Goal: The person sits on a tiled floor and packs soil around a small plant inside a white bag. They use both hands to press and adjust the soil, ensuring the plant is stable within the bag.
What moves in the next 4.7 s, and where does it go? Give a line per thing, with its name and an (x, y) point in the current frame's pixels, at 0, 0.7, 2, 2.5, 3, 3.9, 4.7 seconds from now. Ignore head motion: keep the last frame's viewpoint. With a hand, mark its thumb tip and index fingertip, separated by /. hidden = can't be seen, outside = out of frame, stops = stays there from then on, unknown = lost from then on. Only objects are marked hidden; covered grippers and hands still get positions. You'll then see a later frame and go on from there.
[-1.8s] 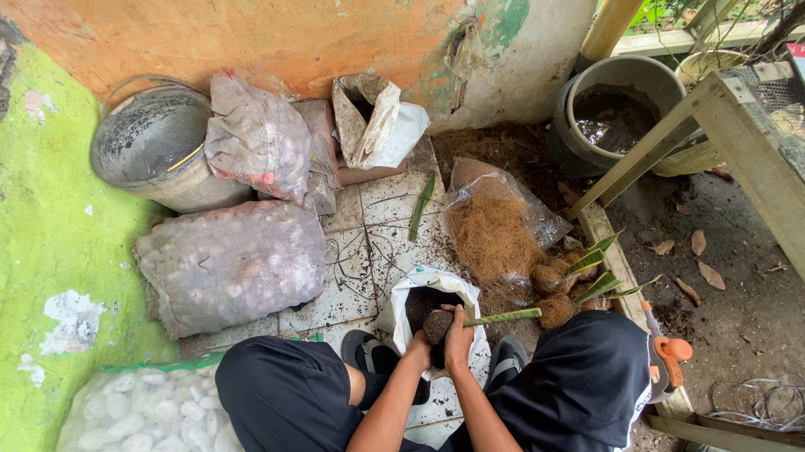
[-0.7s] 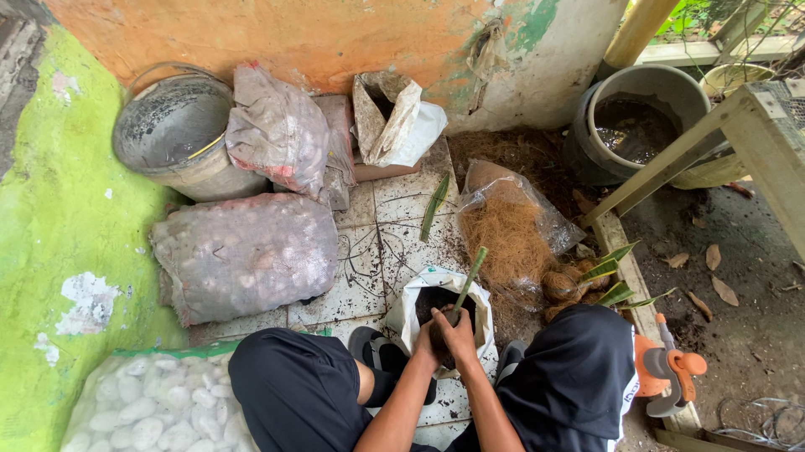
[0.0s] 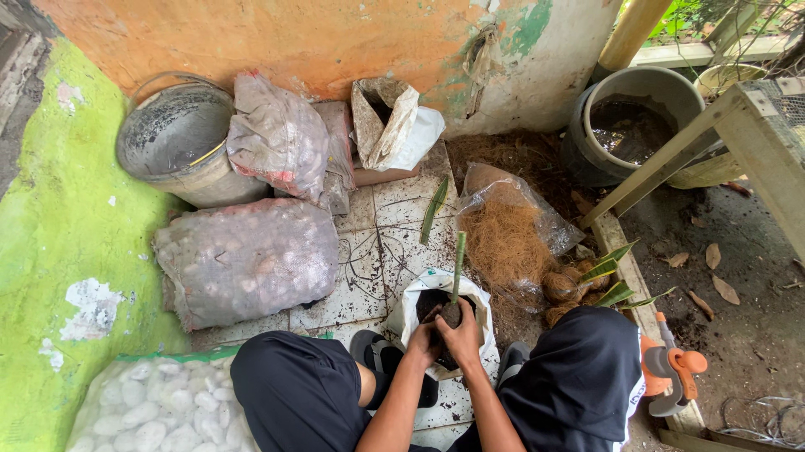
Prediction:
soil ball with a green snake plant leaf: (450, 318) (444, 324) (442, 326) (440, 325) (444, 326) (439, 329) (445, 334)
left hand: (447, 306)/(449, 290) (432, 296)/(451, 302) (426, 288)/(456, 300) (433, 290)/(459, 299) (445, 294)/(460, 301) (442, 294)/(454, 303) (454, 295)/(460, 303)
right hand: (434, 313)/(452, 292) (429, 322)/(446, 296) (431, 312)/(449, 296) (453, 299)/(457, 297) (463, 295)/(448, 304) (457, 298)/(447, 303) (464, 297)/(455, 299)

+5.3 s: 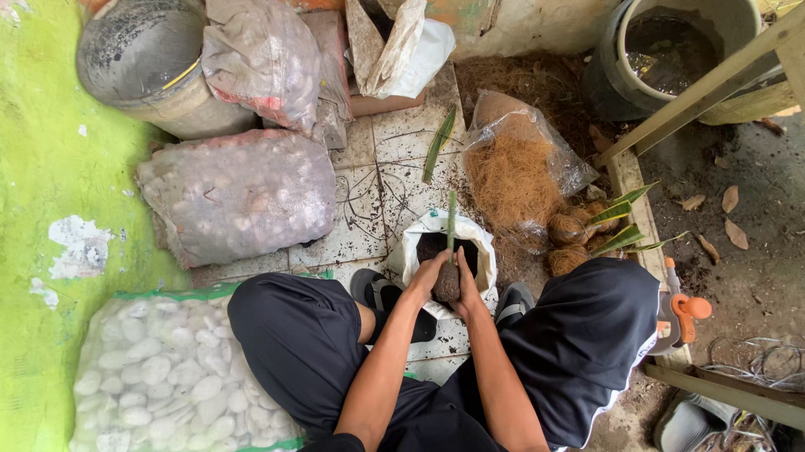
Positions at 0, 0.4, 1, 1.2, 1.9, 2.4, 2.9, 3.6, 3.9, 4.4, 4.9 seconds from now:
soil ball with a green snake plant leaf: (447, 277) (452, 278) (446, 280) (446, 280) (442, 284) (438, 275) (437, 272) stops
left hand: (460, 238)/(468, 249) (441, 224)/(435, 219) (428, 223)/(459, 232) (429, 224)/(462, 232) (437, 227)/(466, 233) (448, 227)/(471, 248) (453, 242)/(452, 255) (438, 231)/(441, 245) (438, 236)/(432, 245) (438, 229)/(450, 244) (435, 230)/(454, 240)
right hand: (458, 232)/(436, 242) (448, 245)/(432, 246) (444, 240)/(435, 249) (448, 244)/(438, 253) (441, 245)/(431, 251) (459, 226)/(441, 243) (457, 232)/(460, 235) (433, 280)/(439, 262) (438, 274)/(441, 264) (445, 243)/(440, 243) (438, 252)/(436, 243)

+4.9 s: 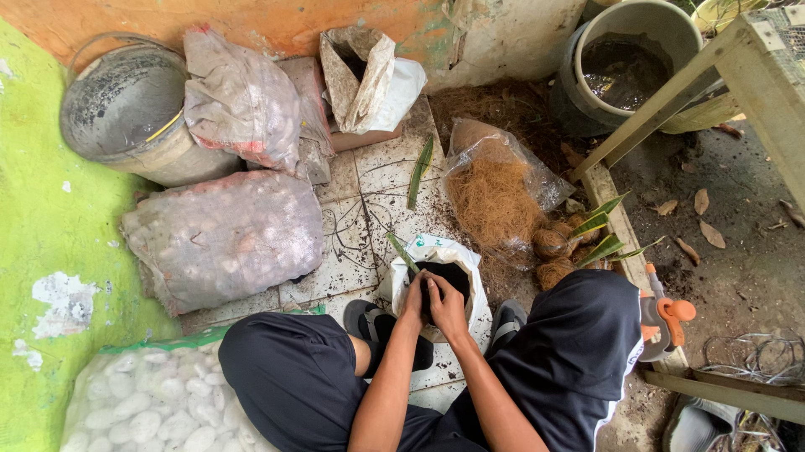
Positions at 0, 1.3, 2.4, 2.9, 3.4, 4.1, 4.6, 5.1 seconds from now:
soil ball with a green snake plant leaf: (425, 294) (431, 296) (439, 302) stops
left hand: (423, 255)/(443, 262) (431, 264)/(436, 272) (442, 268)/(446, 285) (446, 266)/(452, 280) (448, 265)/(454, 277) (450, 266)/(446, 272) (435, 265)/(434, 263) (432, 264)/(430, 259)
right hand: (428, 276)/(425, 267) (434, 270)/(435, 265) (445, 265)/(425, 277) (456, 266)/(432, 271) (456, 259)/(431, 272) (452, 264)/(429, 273) (442, 267)/(428, 269) (443, 266)/(437, 274)

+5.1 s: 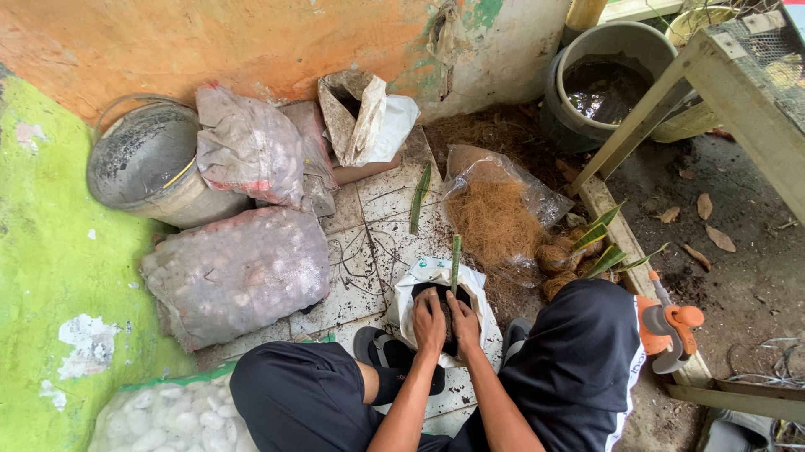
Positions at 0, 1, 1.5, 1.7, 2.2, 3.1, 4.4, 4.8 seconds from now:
left hand: (436, 285)/(435, 281) (446, 293)/(446, 298) (447, 292)/(454, 296) (440, 284)/(446, 280) (431, 285)/(450, 286) (453, 293)/(444, 296) (441, 287)/(443, 288) (422, 281)/(435, 286)
right hand: (447, 288)/(443, 296) (469, 286)/(446, 286) (451, 283)/(447, 286) (447, 289)/(432, 295) (447, 295)/(450, 301) (472, 281)/(455, 282) (464, 276)/(443, 282) (443, 292)/(447, 293)

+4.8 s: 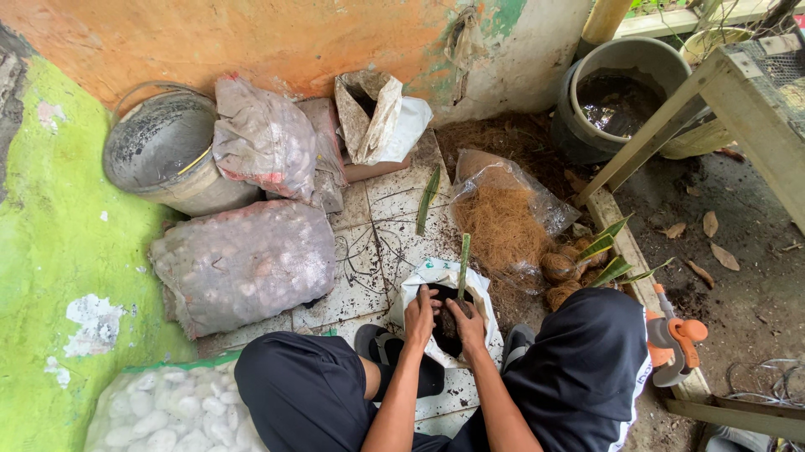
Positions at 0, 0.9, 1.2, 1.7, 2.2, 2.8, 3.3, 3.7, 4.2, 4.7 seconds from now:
left hand: (426, 281)/(439, 287) (439, 288)/(449, 292) (453, 297)/(459, 300) (440, 286)/(451, 303) (432, 281)/(446, 298) (436, 295)/(433, 296) (445, 356)/(437, 338) (460, 378)/(441, 339) (457, 359)/(450, 353) (445, 333)/(451, 327)
right hand: (446, 294)/(450, 295) (450, 289)/(455, 281) (458, 289)/(462, 281) (460, 285)/(444, 292) (437, 302)/(437, 301) (449, 294)/(450, 296) (452, 284)/(464, 286) (477, 286)/(455, 291) (481, 286)/(462, 291) (482, 289)/(467, 295)

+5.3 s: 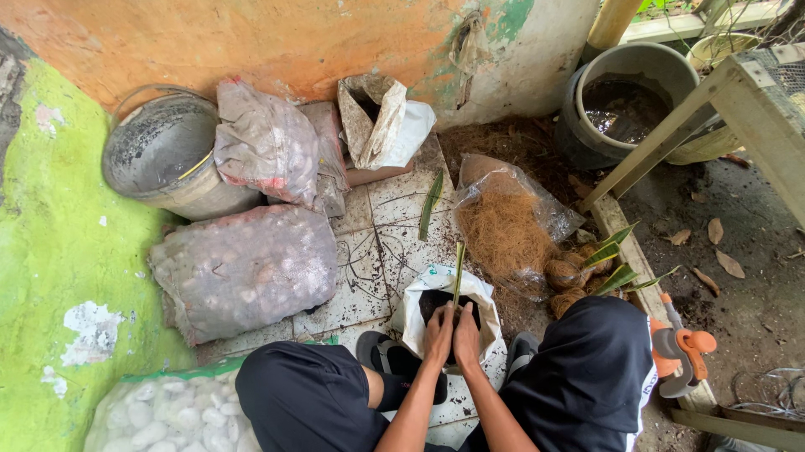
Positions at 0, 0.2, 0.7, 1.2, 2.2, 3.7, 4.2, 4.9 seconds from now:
soil ball with a green snake plant leaf: (453, 326) (448, 321) (448, 324) (442, 322) (437, 318) (440, 327) (440, 325) (447, 330)
left hand: (451, 300)/(454, 304) (457, 301)/(455, 298) (450, 302)/(449, 303) (446, 301)/(444, 299) (419, 294)/(437, 291) (427, 298)/(441, 305) (430, 301)/(450, 298) (437, 307)/(456, 307)
right hand: (469, 298)/(454, 304) (468, 297)/(450, 307) (475, 295)/(459, 298) (449, 328)/(449, 301) (462, 296)/(471, 295) (440, 305)/(433, 318) (449, 302)/(448, 298) (452, 308)/(449, 304)

